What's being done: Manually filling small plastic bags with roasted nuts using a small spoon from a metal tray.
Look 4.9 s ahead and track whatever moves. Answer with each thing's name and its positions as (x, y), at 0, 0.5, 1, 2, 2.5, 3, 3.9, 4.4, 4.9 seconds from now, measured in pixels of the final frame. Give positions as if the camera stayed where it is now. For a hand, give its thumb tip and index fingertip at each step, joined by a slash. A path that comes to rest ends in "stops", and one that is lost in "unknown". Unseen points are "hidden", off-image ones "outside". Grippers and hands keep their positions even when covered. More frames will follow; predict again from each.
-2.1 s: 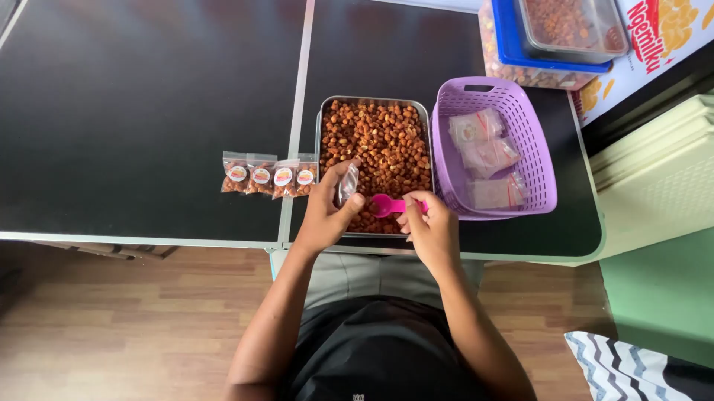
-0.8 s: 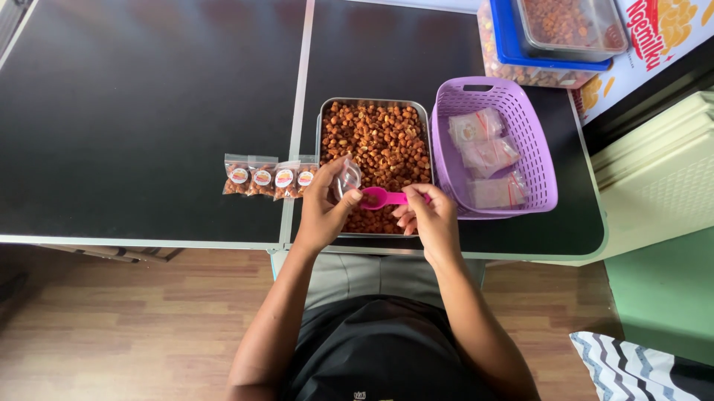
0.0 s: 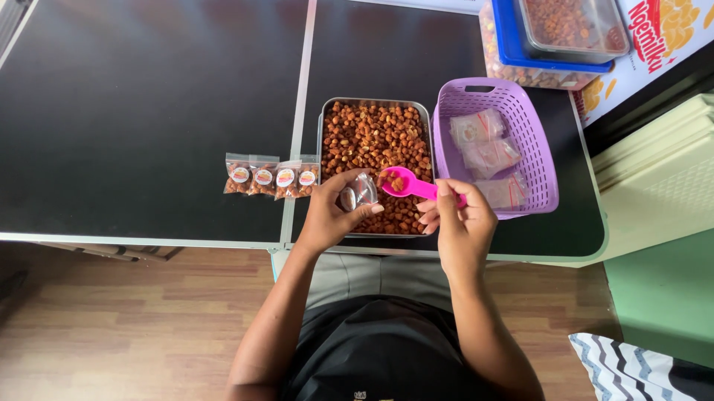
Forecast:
pink plastic spoon: (415, 186) (406, 195) (402, 196) (406, 183) (391, 189) (393, 189) (394, 188) (394, 189) (402, 197)
small clear zip bag with round sticker: (357, 194) (358, 196) (360, 196) (357, 192) (344, 178) (357, 185) (354, 183) (354, 187) (345, 188)
left hand: (381, 210)/(364, 173) (382, 213)/(369, 175) (385, 218)/(370, 171) (381, 214)/(361, 178) (357, 187)/(344, 154) (373, 195)/(368, 173) (354, 181)/(364, 188) (368, 192)/(362, 187) (366, 189)/(342, 154)
right hand: (443, 186)/(436, 183) (426, 197)/(422, 191) (416, 203)/(410, 194) (417, 200)/(411, 192) (399, 191)/(396, 185) (400, 191)/(396, 185) (403, 191)/(402, 186) (403, 191)/(402, 186) (414, 198)/(411, 193)

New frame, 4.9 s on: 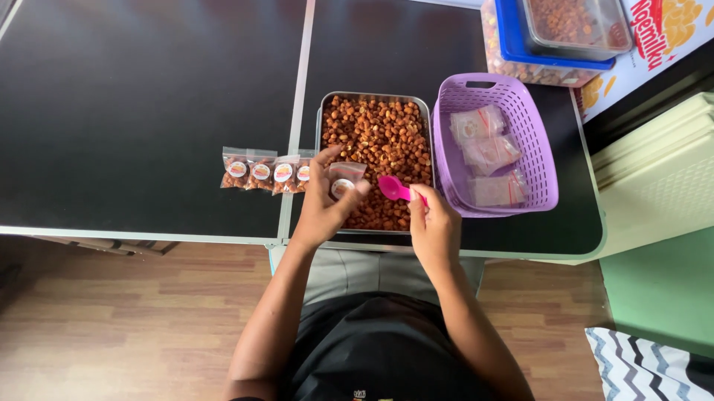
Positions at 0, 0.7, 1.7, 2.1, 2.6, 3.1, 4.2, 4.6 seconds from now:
pink plastic spoon: (403, 193) (392, 192) (392, 194) (398, 194) (417, 185) (410, 187) (393, 188) (387, 186)
small clear zip bag with round sticker: (345, 183) (349, 179) (349, 178) (351, 184) (355, 185) stops
left hand: (367, 184)/(343, 148) (364, 185)/(349, 143) (370, 189)/(354, 143) (374, 196)/(353, 148) (378, 201)/(361, 166) (377, 200)/(364, 169) (379, 206)/(360, 161) (379, 205)/(362, 152)
right hand: (415, 194)/(412, 188) (401, 191)/(396, 189) (409, 189)/(403, 188) (417, 190)/(411, 188) (442, 185)/(437, 181) (433, 190)/(429, 184) (408, 203)/(401, 195) (399, 205)/(389, 199)

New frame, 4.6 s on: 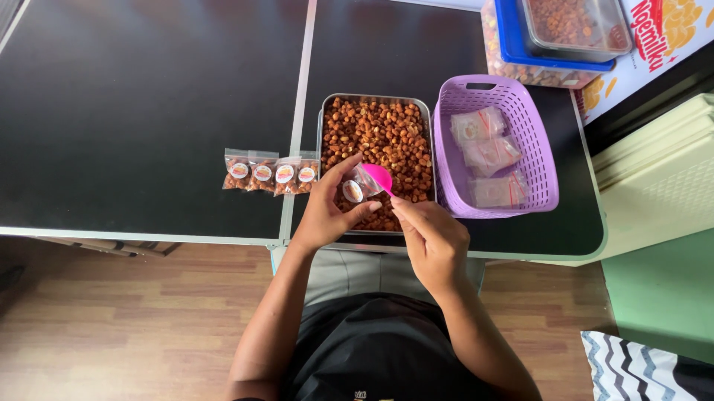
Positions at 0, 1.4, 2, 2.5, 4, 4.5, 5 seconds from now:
small clear zip bag with round sticker: (359, 186) (361, 185) (355, 177) (349, 186) (335, 183) (334, 185) (336, 173)
left hand: (379, 206)/(361, 154) (373, 201)/(364, 178) (363, 182)/(370, 174) (373, 202)/(358, 163) (351, 189)/(356, 182) (356, 189)/(346, 172) (347, 181)/(344, 155)
right hand: (398, 206)/(388, 200) (405, 190)/(402, 182) (403, 191)/(401, 183) (402, 190)/(399, 183) (402, 190)/(399, 184) (403, 190)/(400, 184) (407, 195)/(404, 188)

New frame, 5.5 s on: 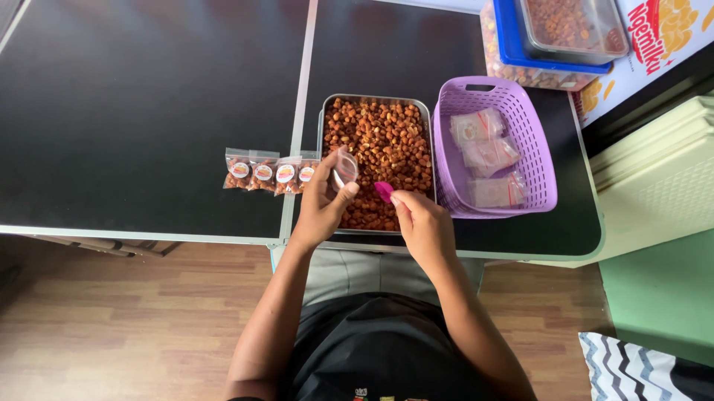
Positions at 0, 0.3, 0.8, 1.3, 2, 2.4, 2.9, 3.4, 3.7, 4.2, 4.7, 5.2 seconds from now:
pink plastic spoon: (388, 195) (388, 194) (394, 192) (418, 180) (404, 186) (397, 186) (402, 182) (397, 177) (396, 180) (384, 189) (386, 190) (396, 185)
small clear zip bag with round sticker: (344, 172) (343, 173) (346, 179) (357, 184) (358, 187) (359, 185) (357, 188) (350, 182) (347, 176) (346, 178) (342, 183) (346, 186)
left hand: (354, 182)/(340, 145) (359, 187)/(343, 151) (363, 192)/(348, 153) (375, 198)/(364, 172) (380, 202)/(368, 171) (380, 203)/(368, 168) (379, 203)/(360, 177) (375, 196)/(356, 165) (354, 177)/(360, 166) (357, 182)/(350, 166) (364, 184)/(356, 172) (371, 193)/(361, 180)
right hand: (394, 201)/(390, 197) (397, 195)/(394, 192) (410, 189)/(407, 187) (438, 184)/(437, 177) (418, 198)/(414, 189) (409, 204)/(403, 194) (414, 198)/(411, 188) (409, 183)/(408, 175) (404, 186)/(400, 178) (392, 201)/(387, 196) (397, 187)/(393, 185) (413, 183)/(412, 180)

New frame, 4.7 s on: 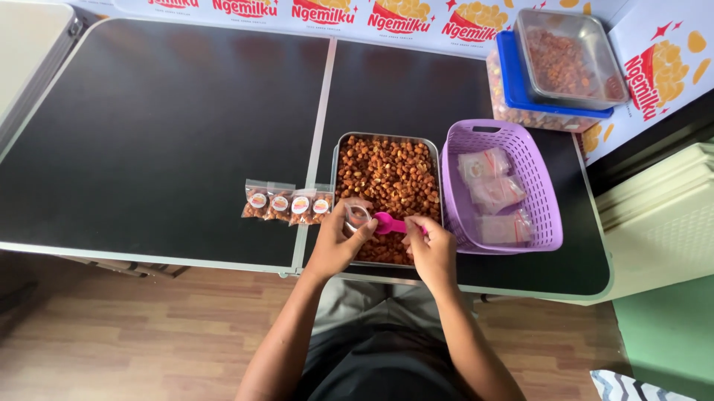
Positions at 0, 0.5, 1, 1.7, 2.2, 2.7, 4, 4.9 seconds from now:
pink plastic spoon: (397, 226) (408, 222) (412, 223) (397, 229) (395, 232) (414, 223) (400, 231) (405, 227)
small clear zip bag with round sticker: (356, 219) (359, 222) (367, 227) (368, 229) (369, 230) (369, 223) (354, 219) (363, 221)
left hand: (377, 221)/(369, 209) (383, 230)/(375, 217) (385, 238)/(380, 227) (386, 239)/(379, 228) (387, 241)/(382, 229) (375, 227)/(383, 219) (372, 223)/(368, 213) (381, 227)/(372, 212)
right hand: (409, 224)/(405, 221) (424, 221)/(423, 217) (432, 230)/(432, 221) (413, 241)/(410, 231) (410, 245)/(404, 235) (429, 233)/(426, 226) (406, 230)/(403, 226) (421, 226)/(418, 223)

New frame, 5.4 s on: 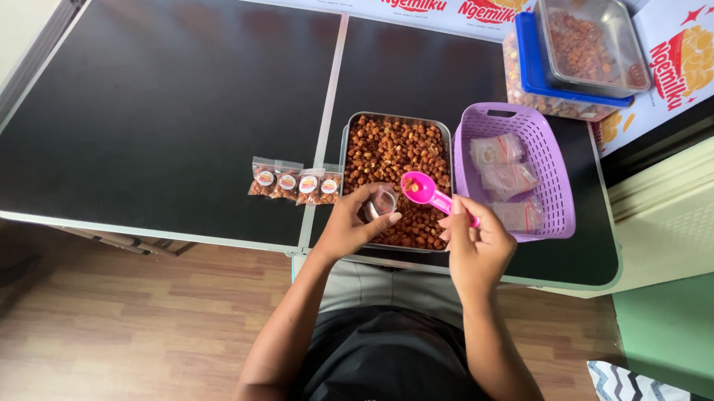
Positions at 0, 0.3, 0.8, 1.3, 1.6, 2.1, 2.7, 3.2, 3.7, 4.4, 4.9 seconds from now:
pink plastic spoon: (434, 197) (421, 203) (408, 205) (423, 206) (417, 219) (417, 231) stops
small clear zip bag with round sticker: (379, 205) (380, 205) (379, 207) (376, 203) (379, 194) (397, 210) (399, 216) (402, 219) (402, 223) (402, 227) (403, 230)
left hand: (399, 219)/(392, 192) (398, 221)/(390, 193) (400, 219)/(390, 199) (399, 215)/(381, 196) (386, 198)/(390, 191) (414, 213)/(416, 209) (413, 211)/(416, 204) (414, 212)/(415, 205) (411, 214)/(411, 206) (411, 216)/(414, 213) (413, 218)/(416, 216)
right hand: (458, 205)/(457, 197) (434, 214)/(431, 205) (421, 224)/(412, 216) (434, 213)/(435, 205) (425, 221)/(424, 216) (411, 212)/(414, 197) (402, 210)/(409, 203) (406, 211)/(412, 206) (409, 212)/(412, 208) (405, 220)/(409, 211) (408, 222)/(413, 218)

